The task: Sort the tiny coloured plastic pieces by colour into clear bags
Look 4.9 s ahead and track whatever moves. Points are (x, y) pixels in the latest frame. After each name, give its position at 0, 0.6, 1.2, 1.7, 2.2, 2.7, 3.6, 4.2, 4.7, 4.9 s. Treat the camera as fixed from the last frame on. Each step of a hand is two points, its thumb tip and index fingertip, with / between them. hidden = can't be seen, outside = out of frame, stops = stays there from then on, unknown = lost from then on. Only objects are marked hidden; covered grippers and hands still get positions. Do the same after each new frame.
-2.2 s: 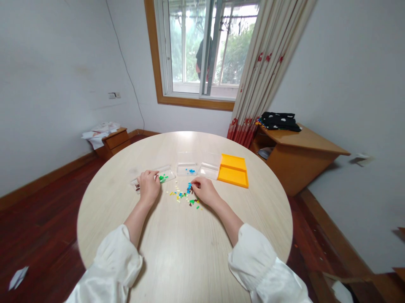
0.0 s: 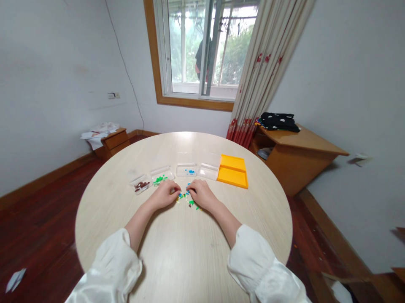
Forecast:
tiny blue plastic piece: hidden (185, 193) (184, 189) (183, 188) (191, 166) hidden hidden hidden hidden hidden
tiny blue plastic piece: hidden hidden hidden hidden hidden hidden (187, 185) (187, 180) (192, 171) (191, 172)
left hand: (179, 192)/(181, 193) (180, 195)/(180, 198) (185, 189)/(185, 192) (185, 187)/(183, 192) (176, 180)/(172, 188) (173, 184)/(178, 184) (180, 190)/(182, 190) (178, 186)/(180, 187) stops
right hand: (190, 190)/(186, 191) (188, 194)/(185, 195) (184, 189)/(183, 188) (184, 189)/(184, 191) (191, 165)/(190, 166) (191, 184)/(187, 186) (188, 186)/(187, 188) (188, 183)/(187, 185) (195, 174)/(190, 173) (195, 174)/(190, 173)

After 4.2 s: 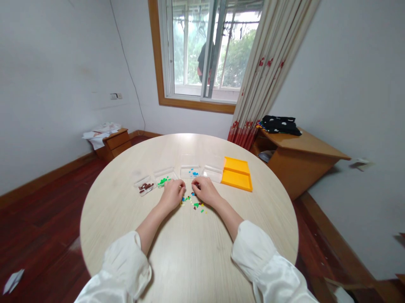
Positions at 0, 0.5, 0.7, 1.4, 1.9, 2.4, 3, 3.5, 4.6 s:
tiny blue plastic piece: (192, 183) (197, 174) (197, 174) hidden hidden hidden hidden hidden hidden
left hand: (183, 188)/(185, 190) (181, 187)/(185, 188) (181, 187)/(185, 188) (182, 186)/(184, 188) (181, 185)/(184, 185) (182, 185)/(184, 186) (182, 183)/(183, 184) (177, 183)/(180, 182) (170, 184)/(173, 181)
right hand: (193, 186)/(192, 187) (200, 177)/(195, 176) (200, 177)/(195, 176) (200, 174)/(196, 166) (188, 184)/(184, 181) (187, 185)/(183, 185) (192, 179)/(188, 179) (200, 173)/(195, 169) (196, 186)/(196, 188)

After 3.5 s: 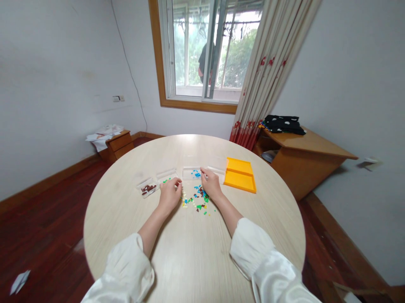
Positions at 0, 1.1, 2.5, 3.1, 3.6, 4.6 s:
tiny blue plastic piece: hidden hidden (192, 191) (190, 188) (199, 176) hidden
left hand: (180, 184)/(182, 184) (172, 186)/(175, 182) (184, 188)/(185, 190) (187, 189)/(188, 190) (190, 192)/(192, 192) (187, 190)/(189, 190)
right hand: (203, 174)/(197, 170) (198, 188)/(198, 190) (193, 192)/(192, 193) (192, 187)/(189, 188) (200, 179)/(196, 177) (194, 187)/(193, 189)

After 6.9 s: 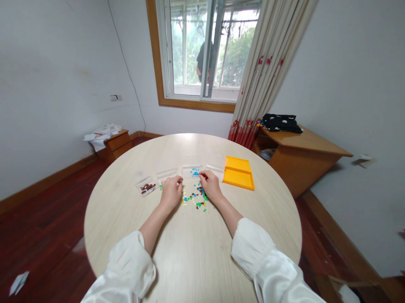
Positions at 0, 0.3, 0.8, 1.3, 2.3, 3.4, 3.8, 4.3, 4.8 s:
left hand: (180, 184)/(184, 182) (181, 185)/(184, 184) (184, 183)/(187, 183) (184, 184)/(187, 185) (180, 182)/(180, 187) (178, 195)/(181, 197) (180, 191)/(182, 192) (184, 187)/(186, 189) (184, 187)/(186, 187)
right hand: (201, 176)/(197, 175) (201, 175)/(196, 168) (190, 183)/(185, 181) (189, 184)/(186, 185) (200, 175)/(197, 174) (200, 177)/(195, 169) (196, 180)/(190, 178) (186, 187)/(185, 188) (190, 185)/(188, 187)

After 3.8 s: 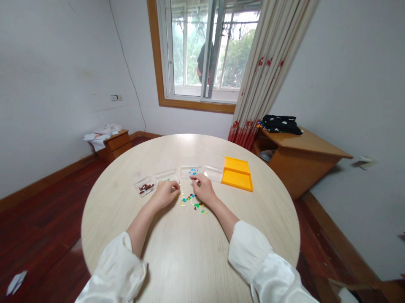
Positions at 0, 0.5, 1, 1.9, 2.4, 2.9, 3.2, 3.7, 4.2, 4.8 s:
tiny yellow plastic piece: hidden hidden hidden hidden hidden hidden (183, 182) (192, 178) (231, 170) (226, 169)
left hand: (178, 191)/(180, 192) (182, 188)/(184, 190) (182, 187)/(184, 188) (182, 186)/(181, 190) (181, 187)/(183, 190) (179, 186)/(182, 183) (181, 187)/(182, 184) (181, 185)/(181, 187) (177, 181)/(173, 190) (175, 190)/(175, 192)
right hand: (194, 181)/(188, 178) (184, 188)/(183, 189) (188, 186)/(186, 187) (197, 178)/(195, 178) (199, 175)/(196, 172) (196, 178)/(190, 174) (185, 186)/(180, 184) (194, 180)/(191, 181) (232, 171)/(228, 170) (229, 171)/(225, 168)

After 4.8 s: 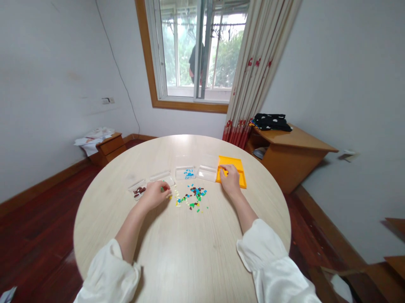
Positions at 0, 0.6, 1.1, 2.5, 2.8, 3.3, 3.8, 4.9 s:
left hand: (169, 191)/(170, 193) (169, 197)/(171, 198) (172, 191)/(173, 193) (171, 198)/(175, 198) (173, 197)/(177, 198) (173, 198)/(178, 200) (174, 197)/(178, 200) (181, 188)/(178, 188)
right hand: (222, 170)/(218, 167) (218, 171)/(214, 169) (208, 175)/(202, 174) (232, 170)/(230, 169) (229, 170)/(227, 169) (220, 171)/(217, 170) (208, 176)/(204, 174) (182, 191)/(179, 188)

